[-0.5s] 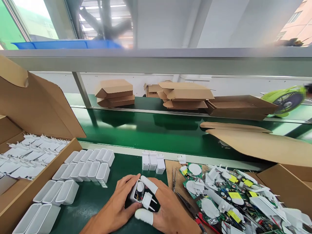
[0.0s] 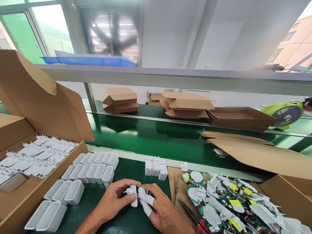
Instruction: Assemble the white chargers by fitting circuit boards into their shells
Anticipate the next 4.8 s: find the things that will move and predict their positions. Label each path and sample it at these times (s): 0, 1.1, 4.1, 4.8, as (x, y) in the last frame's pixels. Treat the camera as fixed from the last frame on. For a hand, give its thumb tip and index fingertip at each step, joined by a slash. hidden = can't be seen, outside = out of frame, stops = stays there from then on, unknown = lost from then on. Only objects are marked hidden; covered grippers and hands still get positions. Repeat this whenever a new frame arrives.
white charger shell: (137, 195) (148, 195) (149, 201) (153, 204)
circuit board with white plug cap: (136, 194) (147, 191) hidden (150, 197)
white charger shell: hidden (118, 205) (116, 195) (116, 195)
left hand: (136, 199)/(139, 183) (104, 176)/(123, 190) (148, 206)/(141, 182) (141, 210)/(150, 197)
right hand: (147, 202)/(136, 196) (151, 204)/(142, 197) (154, 193)/(147, 194) (152, 209)/(153, 198)

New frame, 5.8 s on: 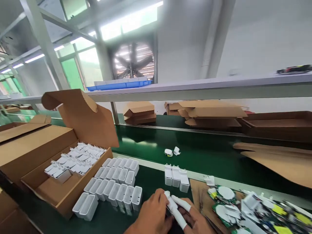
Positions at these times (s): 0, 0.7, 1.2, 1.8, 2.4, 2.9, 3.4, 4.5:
white charger shell: (169, 205) (189, 188) (196, 188) (196, 190) (192, 191) (192, 190) (189, 187) (189, 187)
white charger shell: (137, 198) (137, 198) (137, 198) (137, 198) (137, 198) (137, 198) (137, 201) (156, 207)
circuit board with white plug cap: (170, 153) (170, 153) (170, 153) (155, 154) (177, 232) (177, 232) outside (172, 197)
row of assembled white chargers: (176, 178) (176, 181) (181, 182) (182, 184) (179, 184) (179, 183) (176, 181) (176, 181)
left hand: (167, 216)/(169, 202) (165, 187)/(168, 161) (173, 189)/(173, 161) (156, 157)/(154, 153) (171, 214)/(170, 195) (167, 189)/(166, 163) (133, 216)/(136, 212) (157, 223)/(156, 187)
right hand: (177, 213)/(175, 201) (187, 197)/(186, 176) unknown

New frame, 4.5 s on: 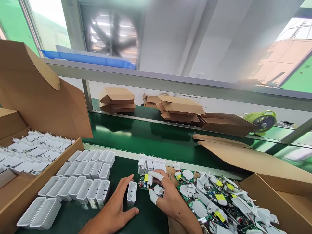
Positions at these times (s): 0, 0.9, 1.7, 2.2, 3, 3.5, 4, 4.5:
white charger shell: (132, 194) (130, 193) (130, 193) (136, 197) (135, 191) (136, 192) (140, 190) (140, 187)
circuit board with white plug cap: (147, 183) (140, 192) (140, 192) (136, 195) (137, 188) (137, 188) (141, 185) (142, 183)
left hand: (132, 208)/(133, 175) (131, 197)/(133, 175) (131, 197)/(134, 176) (135, 201)/(137, 179) (137, 188)/(141, 178) (129, 182)/(132, 172) (127, 187)/(129, 176) (129, 189)/(131, 176)
right hand: (154, 192)/(146, 173) (150, 208)/(139, 185) (152, 208)/(140, 181) (149, 198)/(140, 187) (149, 212)/(135, 195) (143, 200)/(134, 192) (148, 194)/(140, 186) (149, 195)/(139, 185)

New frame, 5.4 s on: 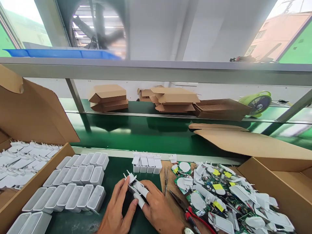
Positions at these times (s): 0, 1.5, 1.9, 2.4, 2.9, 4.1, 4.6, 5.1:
white charger shell: (136, 190) (135, 191) (134, 194) (134, 191) (137, 189) (160, 169) stops
white charger shell: (97, 199) (97, 199) (97, 199) (97, 199) (97, 199) (97, 199) (97, 199) (107, 203)
left hand: (131, 200)/(129, 178) (137, 204)/(128, 177) (135, 200)/(127, 179) (133, 198)/(128, 177) (131, 199)/(137, 189) (121, 178)/(118, 149) (122, 171)/(121, 145) (107, 212)/(107, 218)
right hand: (146, 201)/(134, 190) (142, 196)/(136, 182) (136, 190)/(131, 191) (139, 193)/(140, 178) (141, 199)/(133, 192) (158, 175)/(164, 160) (177, 166)/(178, 149) (176, 165)/(180, 161)

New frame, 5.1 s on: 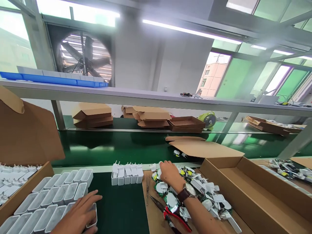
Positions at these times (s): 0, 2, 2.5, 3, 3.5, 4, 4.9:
white charger shell: (91, 215) hidden hidden hidden (109, 207) (107, 207) (106, 208)
circuit board with white plug cap: hidden hidden (130, 213) (130, 213) (127, 215) (123, 204) (123, 187)
circuit board with white plug cap: hidden (159, 157) (154, 157) (159, 169) hidden hidden hidden
right hand: (154, 169)/(156, 166) (158, 151)/(158, 148) (151, 160)/(152, 156) (157, 175)/(158, 172) (130, 233)/(128, 219) (126, 213)/(124, 205) (129, 196)/(125, 182)

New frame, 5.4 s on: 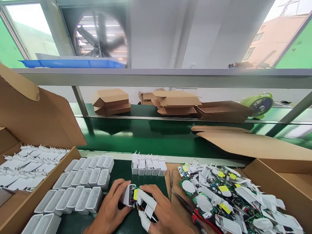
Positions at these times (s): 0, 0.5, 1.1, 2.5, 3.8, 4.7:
white charger shell: (128, 195) (129, 196) (129, 197) (135, 200) (134, 195) (136, 194)
left hand: (126, 202)/(131, 183) (125, 201)/(131, 184) (126, 201)/(132, 184) (130, 202)/(132, 183) (124, 185)/(130, 180) (124, 189)/(127, 182)
right hand: (149, 211)/(138, 193) (149, 211)/(137, 196) (148, 208)/(137, 197) (143, 208)/(134, 196) (144, 202)/(133, 195) (144, 202)/(135, 194)

